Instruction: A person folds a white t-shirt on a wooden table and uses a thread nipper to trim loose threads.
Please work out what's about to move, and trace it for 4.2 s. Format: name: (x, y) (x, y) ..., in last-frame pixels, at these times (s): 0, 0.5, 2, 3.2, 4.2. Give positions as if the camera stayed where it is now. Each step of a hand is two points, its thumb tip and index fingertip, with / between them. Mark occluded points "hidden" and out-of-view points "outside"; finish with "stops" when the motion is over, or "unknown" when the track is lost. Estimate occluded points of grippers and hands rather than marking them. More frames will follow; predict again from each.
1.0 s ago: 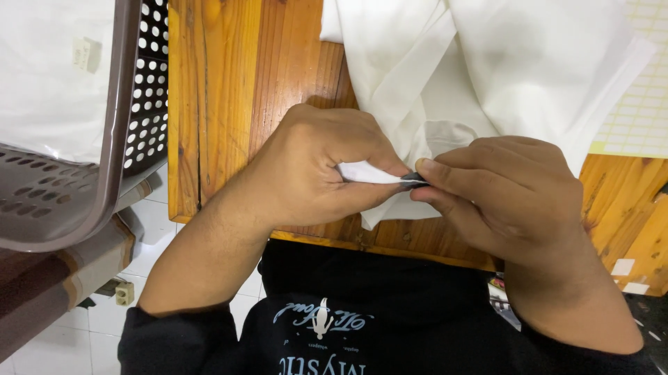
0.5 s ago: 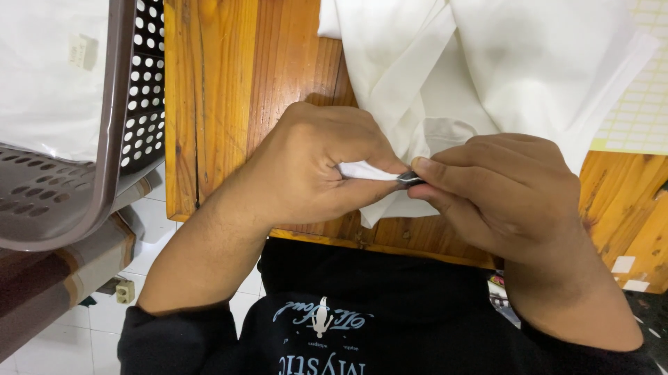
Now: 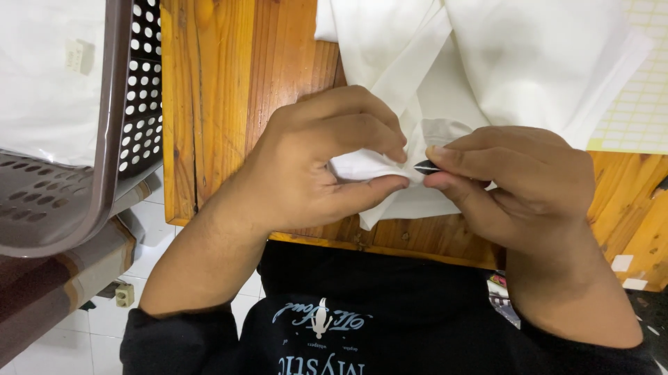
black thread nipper: (431, 168) (478, 177) (454, 181) (445, 168) (433, 171)
left hand: (413, 180)/(400, 154) (409, 174)/(404, 161) (400, 161)/(399, 159) (407, 160)/(403, 162) (411, 169)/(407, 166)
right hand: (422, 176)/(438, 157) (411, 194)/(420, 155) (427, 195)/(444, 157) (421, 171)/(444, 158) (415, 180)/(440, 161)

